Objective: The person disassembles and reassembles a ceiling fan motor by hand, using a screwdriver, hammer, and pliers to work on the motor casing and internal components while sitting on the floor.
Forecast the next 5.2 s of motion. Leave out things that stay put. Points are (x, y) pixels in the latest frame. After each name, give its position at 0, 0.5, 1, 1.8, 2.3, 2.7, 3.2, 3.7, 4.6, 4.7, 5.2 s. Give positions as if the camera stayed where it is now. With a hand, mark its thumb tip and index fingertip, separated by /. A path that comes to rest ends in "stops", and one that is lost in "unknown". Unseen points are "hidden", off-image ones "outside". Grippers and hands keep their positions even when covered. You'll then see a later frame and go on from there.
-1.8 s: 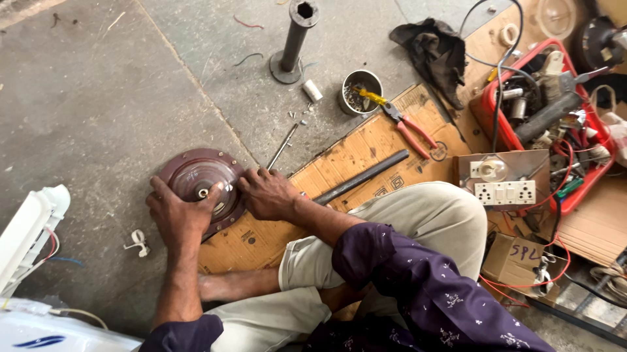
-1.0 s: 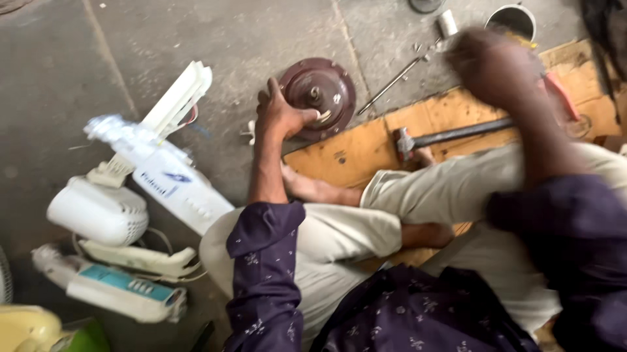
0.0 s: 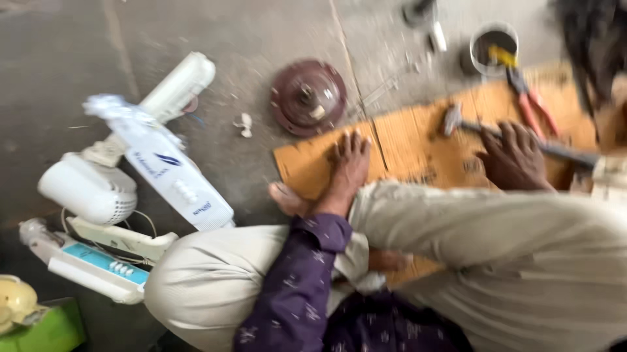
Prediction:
maroon round ceiling fan motor: (309, 97) (309, 97) (309, 97) (309, 97) (309, 97) (309, 97) (309, 97) (301, 100) (301, 85) stops
left hand: (365, 162)/(362, 137) (373, 165)/(367, 128) (318, 137)/(307, 137) (364, 165)/(362, 167) (395, 169)/(422, 143) (390, 152)/(400, 134) (167, 105)/(152, 91) (318, 93)/(280, 51) (315, 89)/(280, 46) (315, 89)/(281, 46) (317, 90)/(286, 48)
right hand: (470, 158)/(476, 133) (427, 174)/(432, 138) (478, 119)/(463, 113) (497, 46)/(500, 51) (490, 25)/(487, 27) unknown

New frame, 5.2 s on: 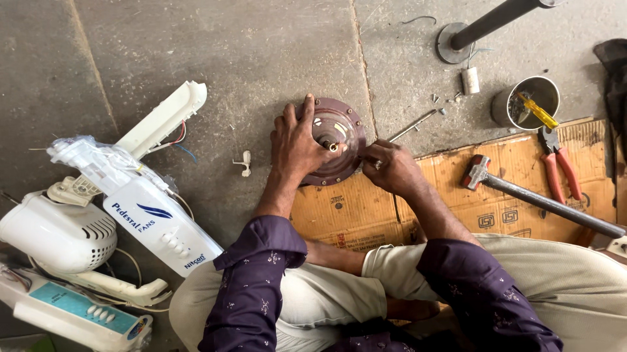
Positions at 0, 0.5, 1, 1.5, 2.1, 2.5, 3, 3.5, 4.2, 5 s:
maroon round ceiling fan motor: (324, 142) (332, 143) (328, 142) (349, 139) (354, 137) (358, 137) (354, 140) (346, 142) (334, 148) (320, 140)
yellow-handled screwdriver: (538, 111) (538, 111) (538, 111) (538, 111) (538, 111) (538, 111) (538, 111) (538, 111) (538, 111) (437, 92)
left hand: (340, 150)/(309, 98) (344, 149)/(313, 95) (344, 149)/(313, 96) (353, 143)/(325, 88) (357, 143)/(328, 87) (360, 141)/(331, 85) (358, 143)/(330, 87) (355, 143)/(324, 88) (347, 136)/(324, 98) (342, 127)/(329, 118)
right hand: (367, 164)/(362, 156) (366, 164)/(363, 157) (365, 163)/(362, 157) (372, 160)/(366, 149) (371, 156)/(372, 148) (375, 156)/(378, 143) (375, 157)/(376, 148) (369, 157)/(376, 147) (437, 125)/(438, 123) (452, 120)/(453, 109)

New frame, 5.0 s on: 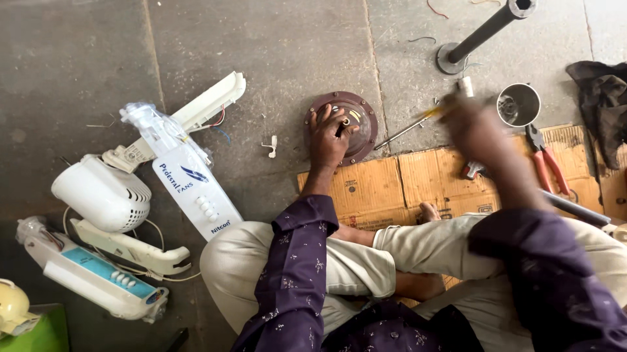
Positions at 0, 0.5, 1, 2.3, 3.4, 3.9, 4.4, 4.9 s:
yellow-handled screwdriver: (434, 112) (387, 134) (388, 140) (392, 145) (398, 144) (393, 145) (389, 148) (387, 147)
left hand: (357, 127)/(346, 120) (355, 129)/(323, 103) (357, 130)/(308, 104) (361, 132)/(313, 101) (361, 136)/(314, 105) stops
right hand: (450, 113)/(451, 105) (385, 139)/(384, 133) (376, 138)/(390, 131) (396, 144)/(395, 142) (405, 157)/(392, 150) (401, 158)/(388, 149) (397, 158)/(392, 151) (394, 157)/(390, 149)

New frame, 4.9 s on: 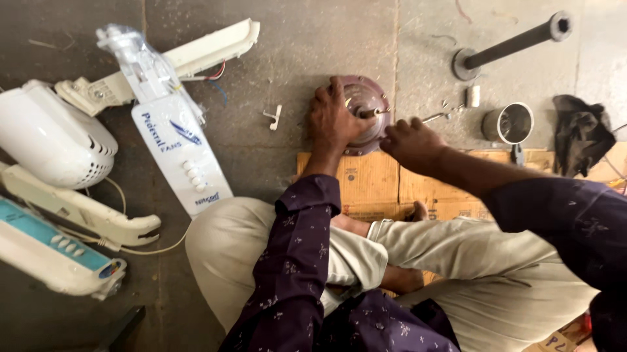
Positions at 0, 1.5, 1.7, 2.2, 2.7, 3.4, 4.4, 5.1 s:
maroon round ceiling fan motor: (353, 115) (354, 116) (354, 125) (354, 123) (351, 125) (353, 124) (350, 125) (351, 129)
yellow-handled screwdriver: (386, 139) (397, 122) (404, 141) (389, 155) hidden hidden hidden (469, 126)
left hand: (373, 123)/(333, 78) (370, 127)/(314, 101) (370, 131)/(322, 92) (375, 127)/(325, 96) (372, 133)/(324, 96) (375, 130)/(323, 98) (371, 130)/(321, 101) (368, 120)/(368, 107)
right hand: (397, 151)/(394, 142) (406, 140)/(409, 138) (415, 157)/(403, 149) (393, 167)/(385, 157) (385, 171)/(390, 166) (390, 166)/(392, 157) (388, 167)/(392, 164) (379, 153)/(389, 139)

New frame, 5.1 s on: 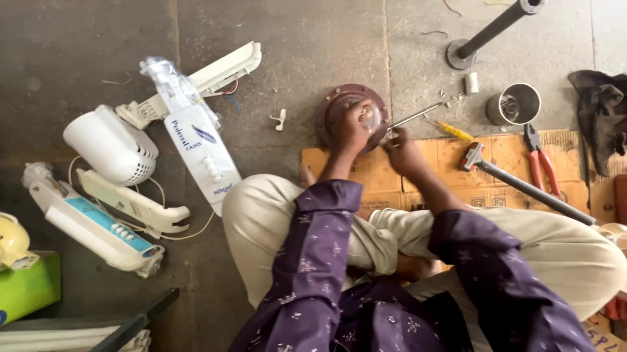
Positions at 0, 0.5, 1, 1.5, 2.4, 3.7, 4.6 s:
maroon round ceiling fan motor: (353, 119) (355, 112) (388, 136) (356, 105) (342, 108) (343, 119) (348, 117)
hammer with dark metal handle: (528, 189) (528, 189) (528, 189) (518, 169) (424, 107) (408, 115) (414, 89)
left hand: (366, 110)/(365, 99) (382, 92)/(369, 108) (420, 106)/(413, 129) (379, 81)/(370, 108) (355, 107)/(353, 93) (360, 126)/(316, 94) (363, 128)/(320, 90)
right hand: (384, 140)/(392, 127) (377, 134)/(378, 131) (381, 105)/(376, 96) (473, 169)/(484, 161) (401, 105)/(403, 87) (381, 109)/(377, 88) (398, 94)/(398, 81)

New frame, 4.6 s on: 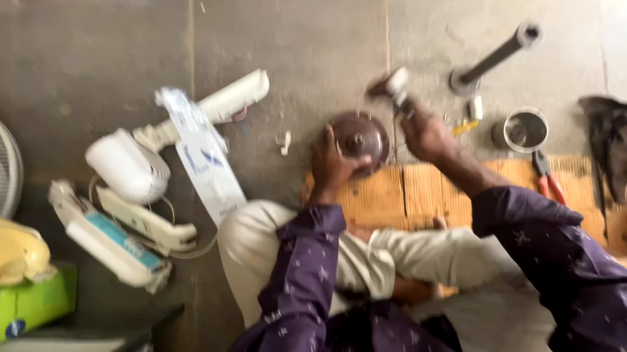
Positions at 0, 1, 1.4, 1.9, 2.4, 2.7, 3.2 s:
maroon round ceiling fan motor: (355, 145) (366, 134) (364, 140) (363, 140) (383, 158) (373, 141) (380, 147)
hammer with dark metal handle: (416, 122) (424, 133) (489, 164) (498, 179) stops
left hand: (370, 156)/(328, 120) (377, 153)/(334, 113) (375, 144)/(365, 118) (389, 132)/(379, 133) (407, 138)/(402, 143) (403, 122)/(401, 140) (403, 129)/(401, 143)
right hand: (403, 124)/(404, 111) (403, 130)/(408, 119) (451, 161)/(459, 160) (402, 136)/(400, 142) (348, 148)/(346, 144) (420, 189)/(413, 184) (434, 152)/(422, 165)

